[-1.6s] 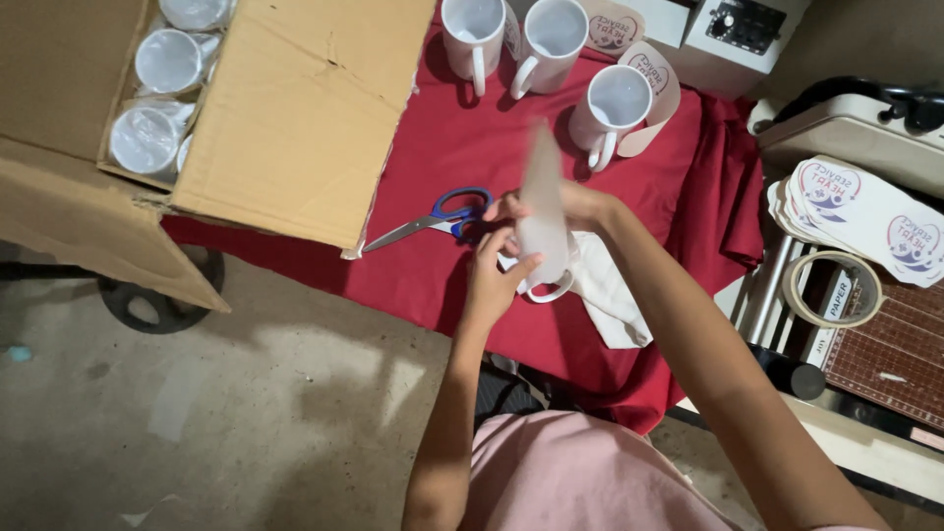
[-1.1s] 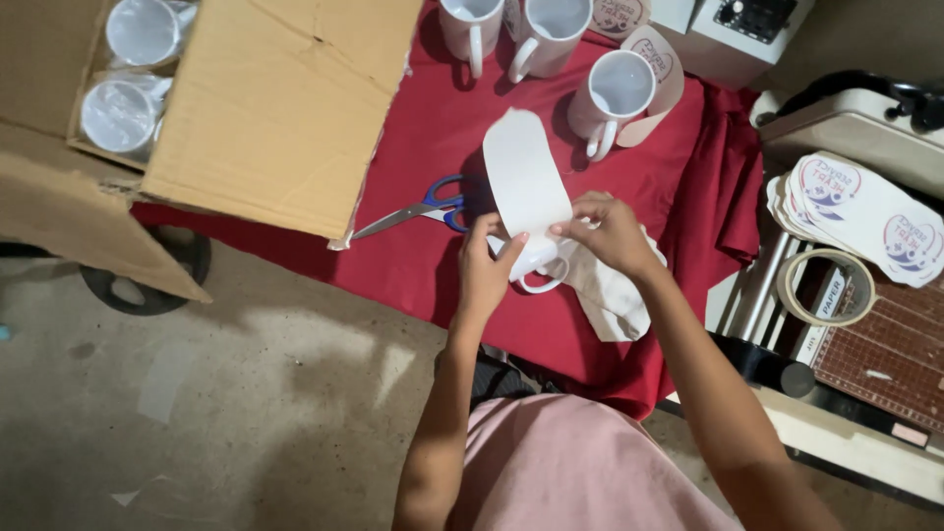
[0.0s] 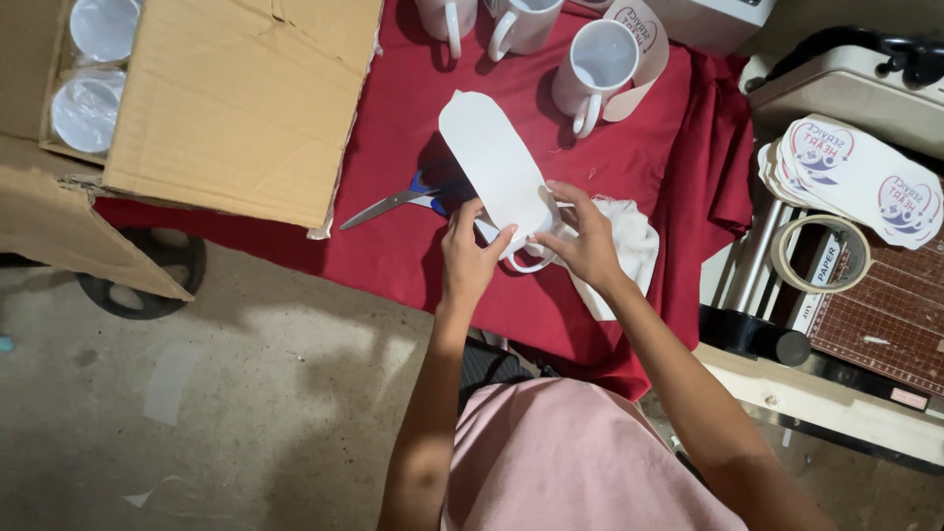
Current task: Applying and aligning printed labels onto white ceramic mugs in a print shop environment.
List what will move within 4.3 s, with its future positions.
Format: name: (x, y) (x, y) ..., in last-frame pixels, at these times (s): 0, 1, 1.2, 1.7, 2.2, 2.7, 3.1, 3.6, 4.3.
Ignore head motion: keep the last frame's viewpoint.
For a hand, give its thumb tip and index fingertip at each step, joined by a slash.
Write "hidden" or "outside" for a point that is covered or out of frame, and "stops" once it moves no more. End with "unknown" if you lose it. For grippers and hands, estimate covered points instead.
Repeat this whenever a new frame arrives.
white ceramic mug: (522, 236) (524, 236) (522, 238) (524, 231) (530, 243) (544, 242) (543, 248) stops
printed paper label: (496, 165) (500, 164) (512, 188) (500, 215) (510, 237) (538, 258) stops
left hand: (514, 228)/(485, 202) (511, 226)/(475, 177) (513, 240)/(471, 186) (516, 261)/(457, 197) (506, 234)/(479, 210) (541, 282)/(519, 234) (541, 290)/(529, 252) (534, 265)/(520, 243) (530, 262)/(514, 240)
right hand: (530, 241)/(549, 188) (525, 238)/(555, 154) (528, 249)/(546, 172) (538, 223)/(554, 183) (547, 262)/(557, 209) (561, 275)/(564, 250) (545, 291)/(565, 242) (553, 254)/(557, 243) (546, 246)/(553, 230)

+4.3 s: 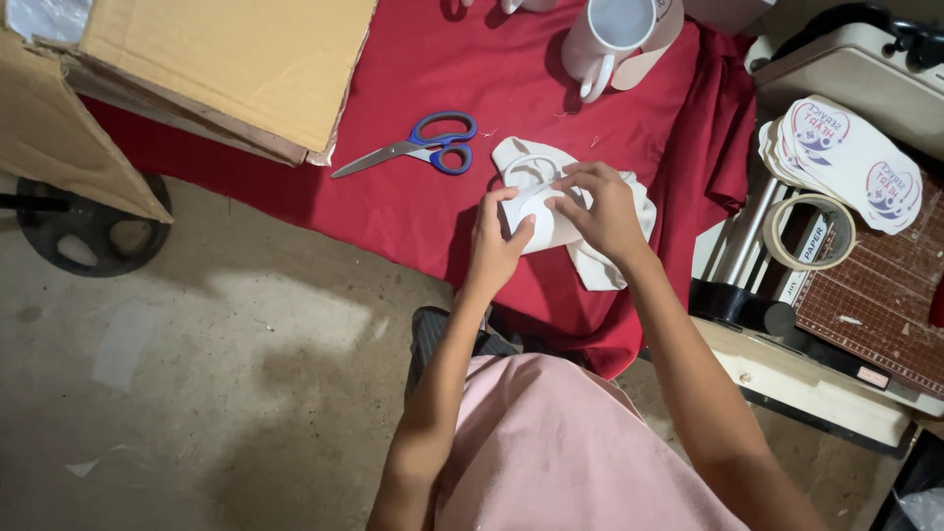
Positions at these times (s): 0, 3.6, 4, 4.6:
white ceramic mug: (541, 209) outside outside hidden
right hand: (550, 203)/(559, 187) outside outside (819, 165)/(841, 137)

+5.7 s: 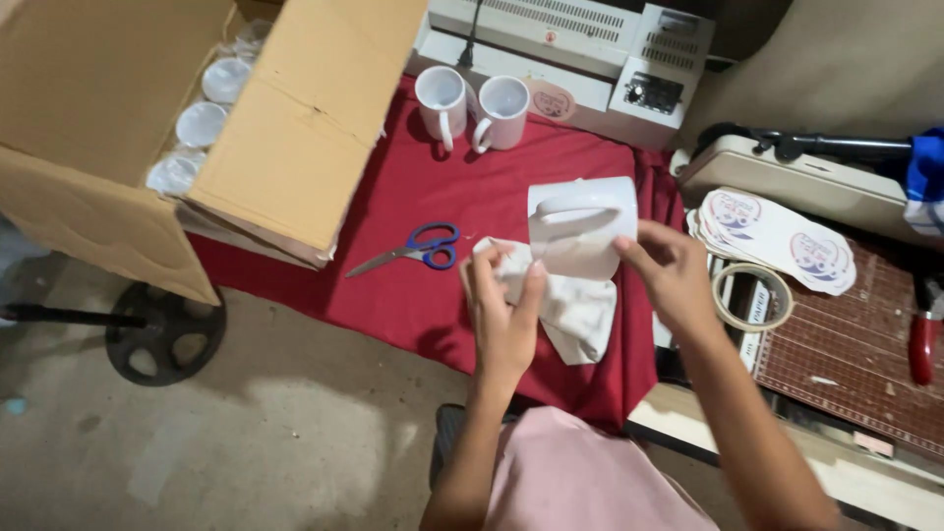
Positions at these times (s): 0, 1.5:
white ceramic mug: (581, 215) (608, 309)
printed paper label: (578, 254) (614, 363)
left hand: (539, 270)/(507, 246) (603, 348)/(546, 264)
right hand: (613, 245)/(611, 236) (638, 335)/(654, 304)

